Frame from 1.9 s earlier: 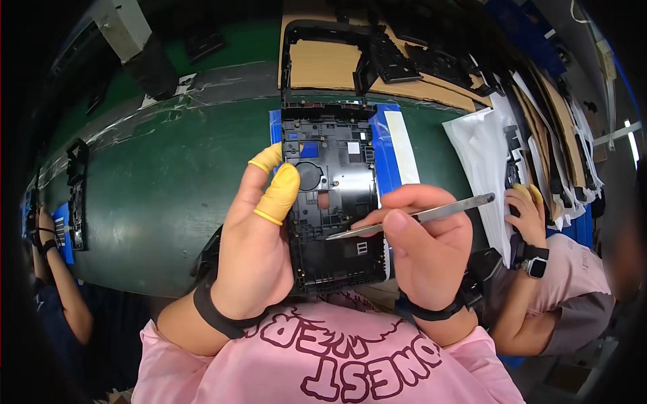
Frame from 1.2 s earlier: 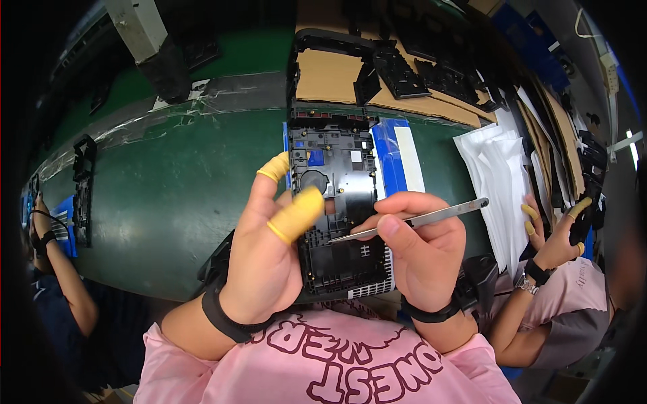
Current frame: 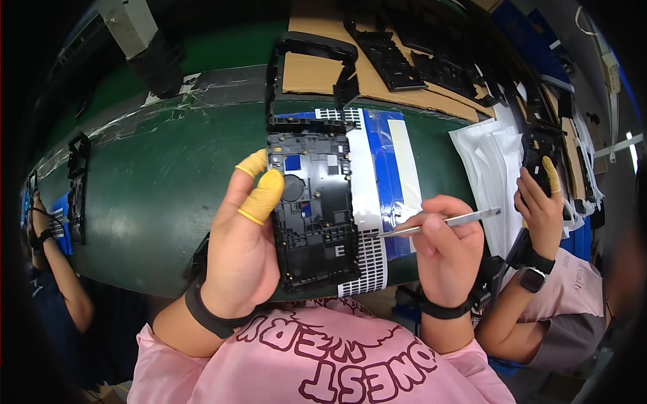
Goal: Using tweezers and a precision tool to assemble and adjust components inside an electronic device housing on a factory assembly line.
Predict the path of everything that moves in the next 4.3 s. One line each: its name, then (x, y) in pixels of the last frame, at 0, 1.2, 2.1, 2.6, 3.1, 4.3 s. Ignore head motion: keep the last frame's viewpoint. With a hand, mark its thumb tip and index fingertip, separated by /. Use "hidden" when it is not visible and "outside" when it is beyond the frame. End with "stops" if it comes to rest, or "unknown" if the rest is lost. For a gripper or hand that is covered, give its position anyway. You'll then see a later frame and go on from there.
metal tweezers: (441, 223) (387, 211) (468, 229) (419, 219) (417, 218) (400, 218)
black plastic housing: hidden (318, 66) (341, 63) (272, 54) (282, 192) (299, 195)
left hand: (276, 171)/(290, 148) (271, 188)/(281, 153) (320, 51)/(297, 43) (259, 31)/(251, 26) (218, 173)/(218, 136) (286, 174)/(289, 133)
right hand: (431, 220)/(429, 202) (368, 213)/(364, 186) (463, 220)/(459, 207) (396, 218)/(394, 204) (395, 218)/(393, 206) (387, 216)/(378, 192)

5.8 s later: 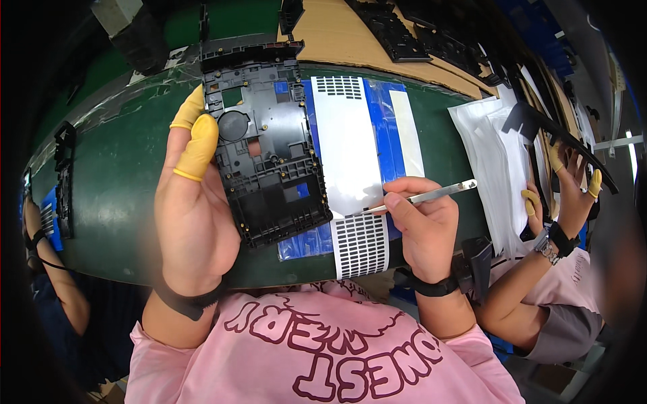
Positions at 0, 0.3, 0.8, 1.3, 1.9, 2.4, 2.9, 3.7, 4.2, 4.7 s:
metal tweezers: (420, 198) (416, 199) (396, 169) (392, 160) (430, 165) (451, 168) (475, 184) (434, 193) (448, 203) (407, 198)
black plastic housing: (265, 141) (274, 151) (318, 170) (317, 169) (319, 168) (266, 52) outside hidden hidden hidden
black plastic housing: (392, 32) (392, 32) (392, 32) (392, 32) (392, 32) (392, 32) (397, 27) (316, 154) (331, 165) (312, 172)
left hand: (202, 118)/(218, 84) (220, 124)/(238, 88) (249, 138)/(277, 104) (258, 135)/(283, 103) (264, 136)/(283, 102) (251, 39)/(257, 11) (374, 25)/(354, 23) (228, 123)/(249, 106) (251, 130)/(266, 98) (266, 123)/(303, 96)
right hand: (394, 198)/(391, 185) (392, 201)/(389, 185) (372, 166)/(374, 130) (376, 158)/(374, 123) unknown

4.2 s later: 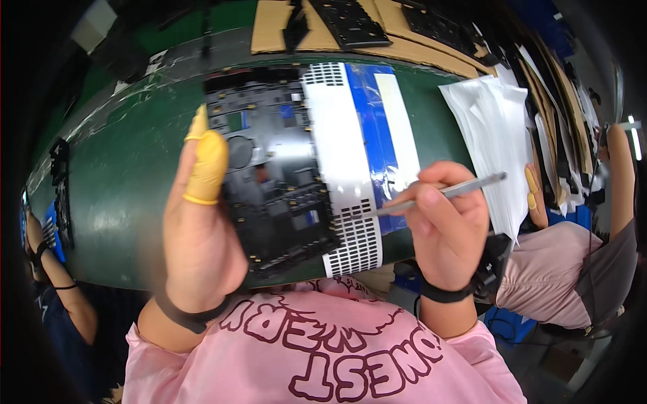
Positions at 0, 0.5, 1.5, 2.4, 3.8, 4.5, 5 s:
metal tweezers: (437, 195) (380, 194) (434, 176) (448, 177) (427, 160) (438, 187) (430, 199)
black plastic housing: (273, 167) (250, 178) (243, 165) (290, 145) (224, 178) hidden hidden
black plastic housing: (351, 22) (351, 22) (351, 22) (351, 22) (351, 22) (348, 13) (172, 136)
left hand: (207, 134)/(232, 96) (215, 126)/(265, 90) (250, 218)/(215, 109) (246, 118)/(271, 88) (213, 138)/(252, 94) outside/(308, 0) (126, 83)/(159, 45)
right hand: (424, 195)/(423, 171) (370, 196)/(365, 165) (435, 169)/(430, 144) (438, 177)/(433, 157) (439, 147)/(426, 122) (425, 183)/(425, 163) (403, 196)/(404, 177)

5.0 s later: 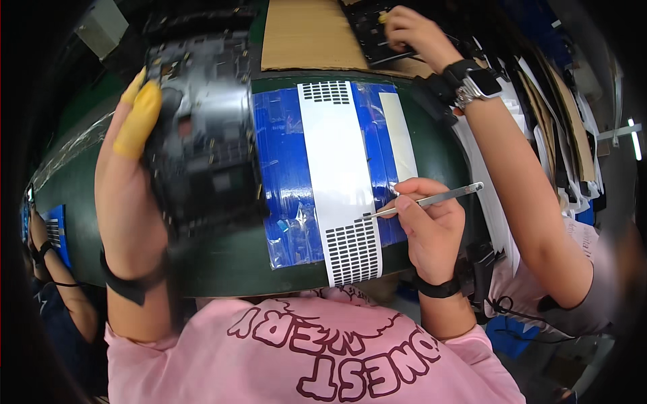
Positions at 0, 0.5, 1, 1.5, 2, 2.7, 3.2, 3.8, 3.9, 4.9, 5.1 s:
metal tweezers: (427, 201) (417, 194) (387, 199) (392, 189) (434, 175) (423, 187) (409, 178) (376, 156) stops
black plastic housing: (205, 126) (217, 153) (303, 187) (303, 176) (286, 167) (265, 154) (292, 173) (291, 169) (290, 168) (285, 151) (283, 147)
left hand: (147, 92)/(175, 63) (156, 147)/(178, 117) (243, 154)/(272, 127) (247, 147)/(274, 118) (283, 216)/(242, 119) (219, 146)/(228, 114) (240, 143)/(264, 118) (237, 139)/(267, 111) (237, 140)/(265, 110) unknown
right hand: (401, 201)/(399, 184) (394, 196)/(393, 180) (380, 201)/(368, 171) (379, 193)/(364, 166) (428, 171)/(418, 149) (406, 187)/(402, 172) (400, 172)/(393, 141) (368, 149)/(358, 123) stops

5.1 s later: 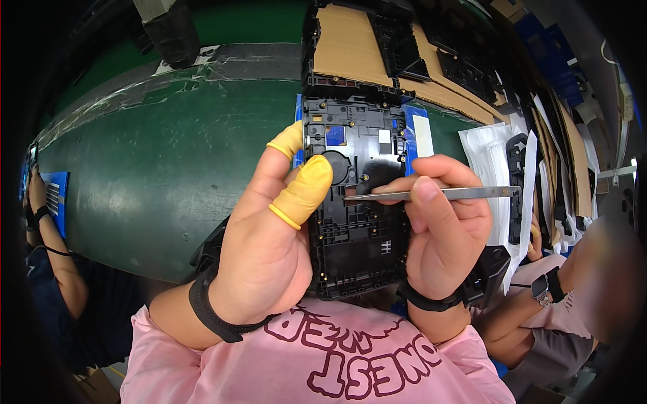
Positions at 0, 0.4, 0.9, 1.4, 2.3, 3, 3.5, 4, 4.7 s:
metal tweezers: (432, 195) (448, 194) (465, 198) (463, 194) (464, 194) (465, 184) (485, 218) (447, 194) (444, 223)
black plastic housing: (356, 171) (355, 164) (399, 184) (394, 180) (396, 181) (381, 171) hidden hidden hidden
black plastic housing: (400, 50) (400, 50) (400, 50) (400, 50) (400, 50) (400, 50) (400, 50) (359, 48) (315, 154)
right hand: (428, 187)/(422, 160) (456, 187)/(450, 155) (471, 189)/(460, 156) (468, 181)/(457, 153) (470, 182)/(459, 149) (484, 178)/(467, 147) (473, 210)/(473, 198) (427, 192)/(429, 183) (429, 220)/(429, 209)

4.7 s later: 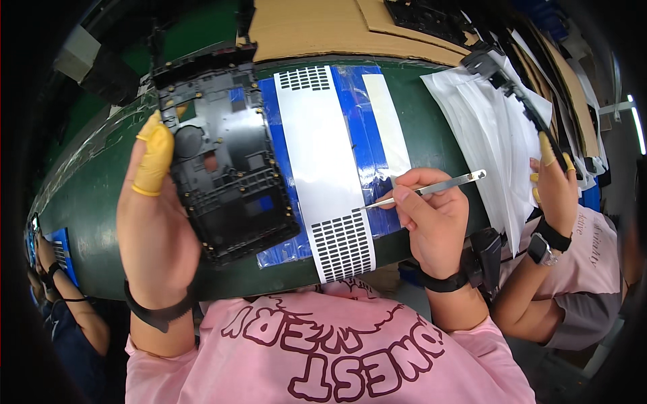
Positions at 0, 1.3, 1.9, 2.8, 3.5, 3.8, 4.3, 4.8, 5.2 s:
metal tweezers: (423, 191) (393, 204) (428, 197) (353, 178) (353, 171) (373, 159) (475, 205) (441, 98) (389, 67)
black plastic housing: (224, 154) (294, 177) (226, 165) (277, 194) (276, 190) (278, 177) hidden hidden hidden
black plastic housing: hidden (334, 18) (334, 18) (334, 18) (334, 18) (334, 18) (334, 18) (284, 10) (202, 23)
left hand: (158, 130)/(185, 99) (292, 237)/(247, 107) (149, 153)/(183, 107) (186, 149)/(237, 111) (183, 148)/(237, 105) (223, 155)/(246, 101) outside outside (165, 5)/outside
right hand: (402, 191)/(401, 177) (367, 198)/(364, 174) (410, 197)/(410, 179) (337, 162)/(327, 129) (335, 172)/(328, 130) (366, 156)/(355, 110) (461, 199)/(464, 182) (411, 88)/(410, 81) (368, 66)/(368, 60)

